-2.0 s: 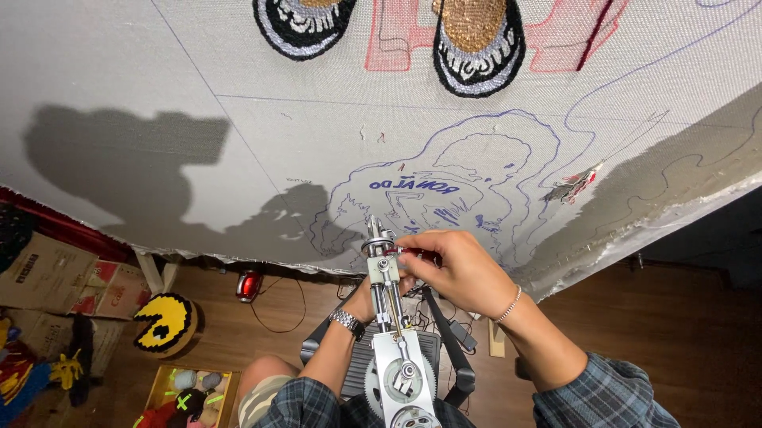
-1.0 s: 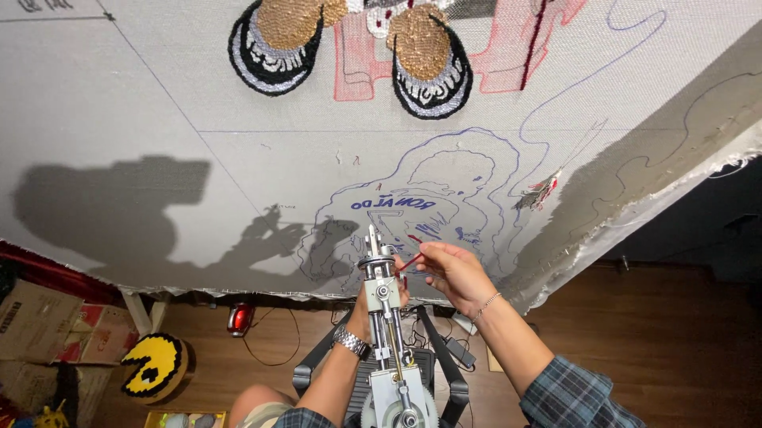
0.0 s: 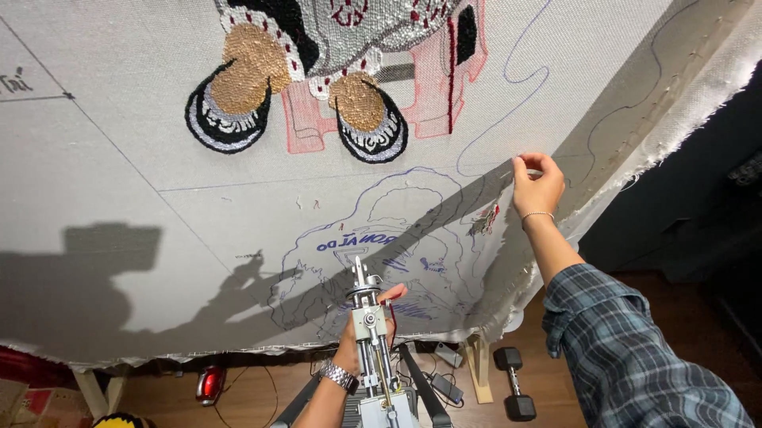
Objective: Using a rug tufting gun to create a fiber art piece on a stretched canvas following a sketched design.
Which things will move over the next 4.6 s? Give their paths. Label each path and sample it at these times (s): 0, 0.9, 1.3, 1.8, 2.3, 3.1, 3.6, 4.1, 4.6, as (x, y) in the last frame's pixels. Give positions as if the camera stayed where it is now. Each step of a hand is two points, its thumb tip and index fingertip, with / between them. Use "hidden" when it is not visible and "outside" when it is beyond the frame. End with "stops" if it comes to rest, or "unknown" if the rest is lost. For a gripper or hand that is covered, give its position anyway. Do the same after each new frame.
silver and blue tufting gun: (381, 380) (390, 371) (392, 373) (385, 369) (385, 367) (384, 363) (379, 363) (361, 368) (376, 375)
thin wire needle threader: (516, 160) (373, 254) (374, 255) hidden hidden (360, 250) (366, 251) (368, 264) (383, 263)
left hand: (378, 306)/(401, 290) (383, 296)/(404, 285) (386, 297)/(406, 288) (380, 296)/(401, 290) (371, 297)/(384, 308) (378, 296)/(400, 289) (373, 296)/(397, 286) (362, 315)/(370, 325) (385, 317)/(387, 293)
right hand: (520, 156)/(526, 157) (379, 255)/(369, 254) (379, 257)/(368, 255) (373, 257)/(366, 253) (361, 266)/(360, 264) (373, 256)/(362, 251) (381, 259)/(371, 248) (386, 273)/(374, 267) (399, 273)/(388, 267)

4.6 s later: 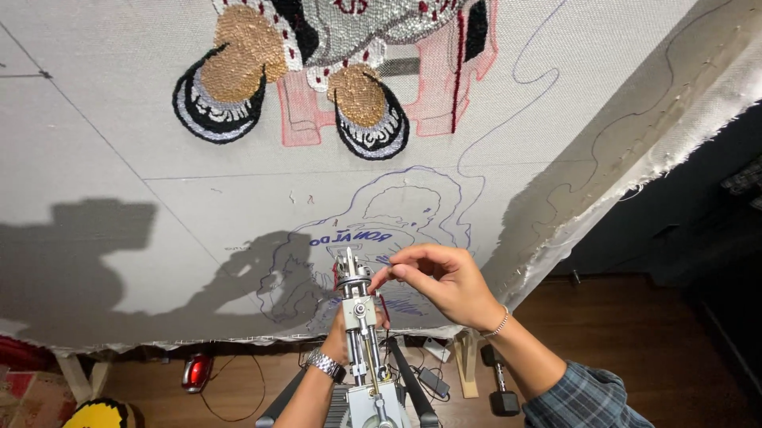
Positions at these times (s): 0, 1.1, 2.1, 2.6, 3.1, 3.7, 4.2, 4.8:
silver and blue tufting gun: (369, 371) (376, 367) (382, 367) (383, 367) (388, 365) (392, 353) (381, 358) (389, 354)
dark red yarn strand: (383, 307) (387, 295) (386, 309) (390, 310) (395, 291) (400, 285) (412, 271) (409, 299)
thin wire needle threader: (383, 262) (368, 268) hidden hidden hidden hidden (442, 260) (415, 296)
left hand: (381, 313)/(384, 289) (365, 288)/(383, 296) (371, 286)/(389, 292) (374, 286)/(393, 291) (378, 289)/(397, 295) (384, 290)/(411, 291) (370, 281)/(404, 293) (386, 283)/(399, 288)
right hand: (400, 273)/(389, 266) (391, 291)/(389, 278) (379, 282)/(376, 264) (379, 283)/(377, 263) (374, 264)/(361, 256) (397, 271)/(388, 271) (450, 269)/(449, 273) (427, 302)/(423, 304)

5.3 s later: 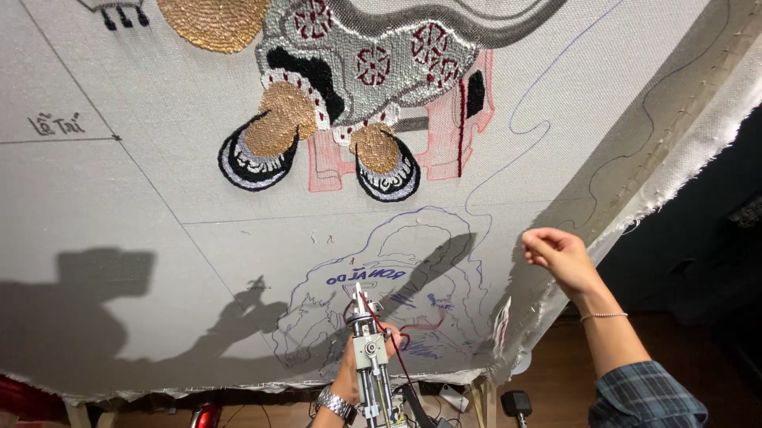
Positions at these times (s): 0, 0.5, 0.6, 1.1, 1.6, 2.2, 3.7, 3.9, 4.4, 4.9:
silver and blue tufting gun: (375, 386) (367, 380) (364, 381) (381, 378) (411, 345) (405, 324) (381, 280) (357, 251) (360, 216) (362, 160)
dark red yarn strand: (393, 331) (380, 330) (375, 329) (370, 306) (418, 266) (434, 262) (275, 241) (248, 226) (243, 185) (238, 125)
thin wire needle threader: (519, 243) (534, 194) (534, 193) hidden hidden hidden hidden hidden hidden hidden
left hand: (370, 321)/(391, 333) (359, 316)/(373, 323) (357, 321)/(369, 327) (362, 334)/(362, 330) (343, 324)/(340, 322) (332, 307)/(331, 317) (313, 278)/(311, 289) (290, 255)/(289, 261) (276, 203)/(272, 201) (272, 161)/(270, 158)
right hand: (529, 237)/(525, 239) (535, 196)/(539, 195) (534, 196)/(545, 190) (390, 325)/(379, 312) (498, 265)/(488, 275) (547, 269)/(542, 277) (425, 264)/(417, 249) (393, 229)/(387, 218) (409, 196)/(405, 187) (438, 154)/(411, 174)

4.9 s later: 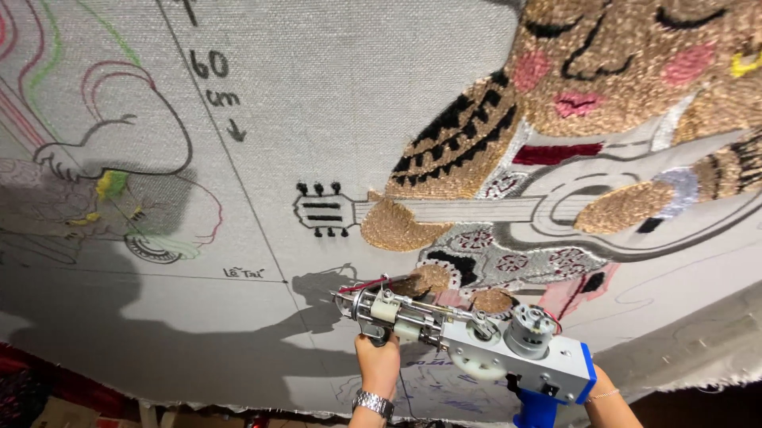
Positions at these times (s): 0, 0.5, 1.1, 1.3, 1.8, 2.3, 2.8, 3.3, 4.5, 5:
silver and blue tufting gun: (476, 342) (515, 305) (582, 308) (598, 314) (677, 356) outside outside outside outside outside
dark red yarn strand: (363, 285) (392, 267) (451, 262) (468, 259) (526, 250) (636, 243) (725, 170) (716, 153) (706, 120) (710, 117)
left hand: (397, 333)/(395, 329) (433, 310)/(431, 303) (494, 305)/(489, 297) (502, 305)/(498, 301) (552, 313)/(548, 310) (637, 323)/(630, 318) (702, 265)/(686, 266) (694, 253)/(675, 257) (669, 225)/(649, 219) (673, 220)/(658, 209)
right hand: (549, 353)/(514, 348) (614, 352)/(561, 341) (676, 361)/(652, 362) (706, 374)/(668, 368) outside/(719, 418) outside outside outside outside outside

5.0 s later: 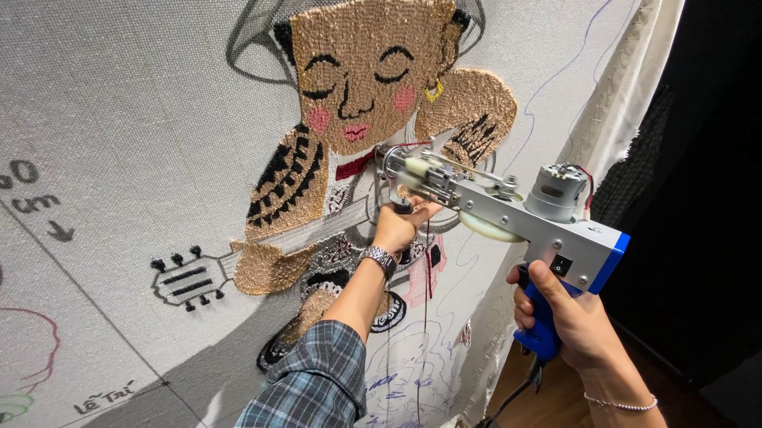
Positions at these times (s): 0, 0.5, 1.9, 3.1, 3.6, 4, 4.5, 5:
silver and blue tufting gun: (500, 212) (499, 213) (519, 228) (495, 217) (486, 218) (494, 217) (511, 221) (542, 227)
dark red yarn strand: (407, 145) (406, 146) (412, 161) (402, 149) (395, 147) (400, 146) (408, 148) (429, 151)
left hand: (435, 208)/(427, 204) (436, 212)/(429, 202) (439, 224)/(439, 230) (432, 215)/(419, 229) (424, 212)/(411, 218) (429, 210)/(424, 216) (438, 217)/(433, 216) (451, 229)/(447, 231)
right hand: (534, 262)/(514, 279) (538, 267)/(511, 280) (566, 276)/(533, 282) (528, 265)/(511, 273) (514, 270)/(503, 283) (523, 268)/(510, 285) (551, 268)/(520, 276) (597, 283)/(560, 285)

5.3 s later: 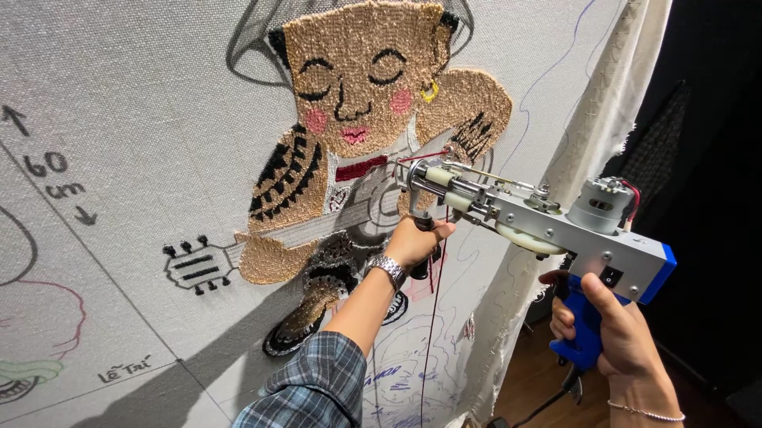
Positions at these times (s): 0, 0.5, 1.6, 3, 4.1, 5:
silver and blue tufting gun: (536, 226) (529, 222) (496, 207) (538, 224) (518, 215) (503, 211)
dark red yarn strand: (426, 156) (421, 155) (405, 140) (429, 156) (414, 151) (410, 142)
left hand: (453, 229)/(445, 230) (446, 233)/(441, 235) (434, 206)/(424, 216) (463, 228)/(453, 230) (447, 221)/(436, 229) (439, 209)/(427, 219)
right hand: (590, 275)/(555, 282) (581, 272)/(554, 281) (528, 253)/(510, 274) (598, 275)/(560, 284) (567, 262)/(533, 272) (538, 259)/(517, 276)

